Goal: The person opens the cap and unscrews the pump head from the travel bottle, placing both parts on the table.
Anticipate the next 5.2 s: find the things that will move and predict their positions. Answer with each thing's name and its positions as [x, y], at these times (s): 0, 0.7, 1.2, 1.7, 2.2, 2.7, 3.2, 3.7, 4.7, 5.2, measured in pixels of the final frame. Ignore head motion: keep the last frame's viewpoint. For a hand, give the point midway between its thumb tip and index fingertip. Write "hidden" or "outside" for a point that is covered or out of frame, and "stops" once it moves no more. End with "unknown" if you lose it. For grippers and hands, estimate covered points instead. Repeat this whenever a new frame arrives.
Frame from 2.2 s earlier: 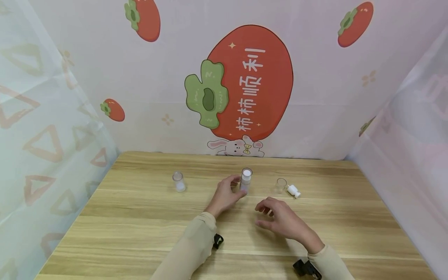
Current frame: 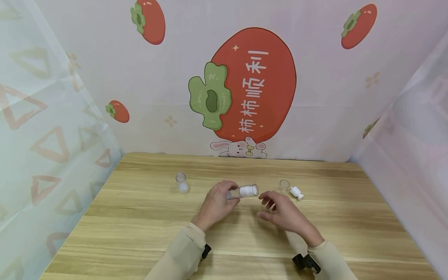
clear travel bottle body: [232, 194] [236, 198] [238, 202] [239, 200] [239, 200] [239, 201] [240, 201] [241, 203] [235, 200] [231, 199]
clear plastic cap: [251, 191] [254, 198] [256, 201] [257, 200] [257, 199] [257, 200] [257, 201] [259, 202] [263, 199] [269, 198]
white pump head: [247, 191] [251, 198] [253, 201] [253, 199] [253, 199] [253, 200] [253, 201] [253, 203] [249, 199] [245, 198]
left hand: [236, 195] [236, 200] [238, 203] [239, 202] [239, 201] [239, 202] [239, 202] [240, 204] [236, 203] [232, 201]
right hand: [255, 208] [249, 199] [248, 203] [249, 203] [249, 203] [249, 203] [250, 205] [250, 206] [254, 201] [259, 199]

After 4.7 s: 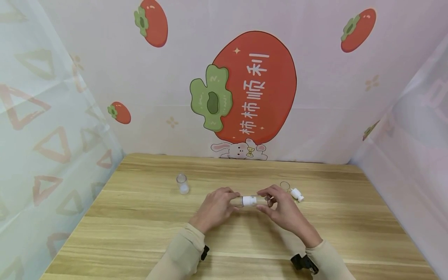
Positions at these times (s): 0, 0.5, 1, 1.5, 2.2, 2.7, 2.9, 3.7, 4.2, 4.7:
clear plastic cap: [264, 201] [269, 200] [277, 201] [278, 206] [276, 209] [276, 209] [276, 209] [276, 208] hidden hidden
right hand: [254, 202] [260, 200] [266, 203] [271, 209] [270, 211] [269, 212] [269, 211] [263, 206] [252, 206] [245, 205]

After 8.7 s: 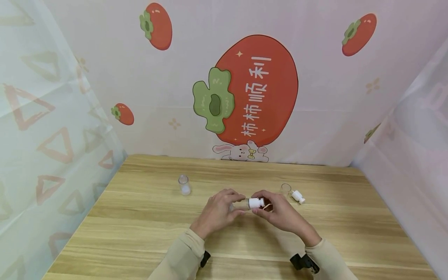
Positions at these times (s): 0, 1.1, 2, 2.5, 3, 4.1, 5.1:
clear travel bottle body: [240, 205] [241, 209] [241, 210] [240, 209] [238, 207] [231, 202] [230, 200]
white pump head: [256, 203] [259, 206] [260, 206] [265, 204] [271, 201] [294, 201] [291, 210]
left hand: [243, 207] [244, 211] [245, 212] [241, 210] [238, 209] [232, 202] [231, 201]
right hand: [248, 207] [251, 208] [253, 210] [256, 206] [263, 202] [287, 199] [285, 211]

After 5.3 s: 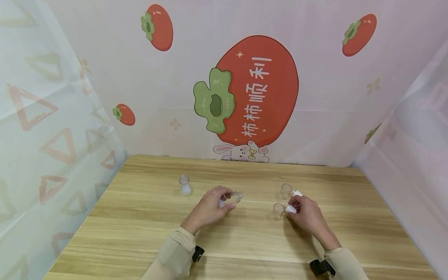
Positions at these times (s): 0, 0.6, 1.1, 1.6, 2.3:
clear travel bottle body: [230, 200] [228, 198] [222, 192] [214, 186] [210, 185]
left hand: [232, 201] [229, 198] [223, 192] [213, 186] [209, 185]
right hand: [285, 211] [287, 208] [289, 202] [286, 200] [282, 200]

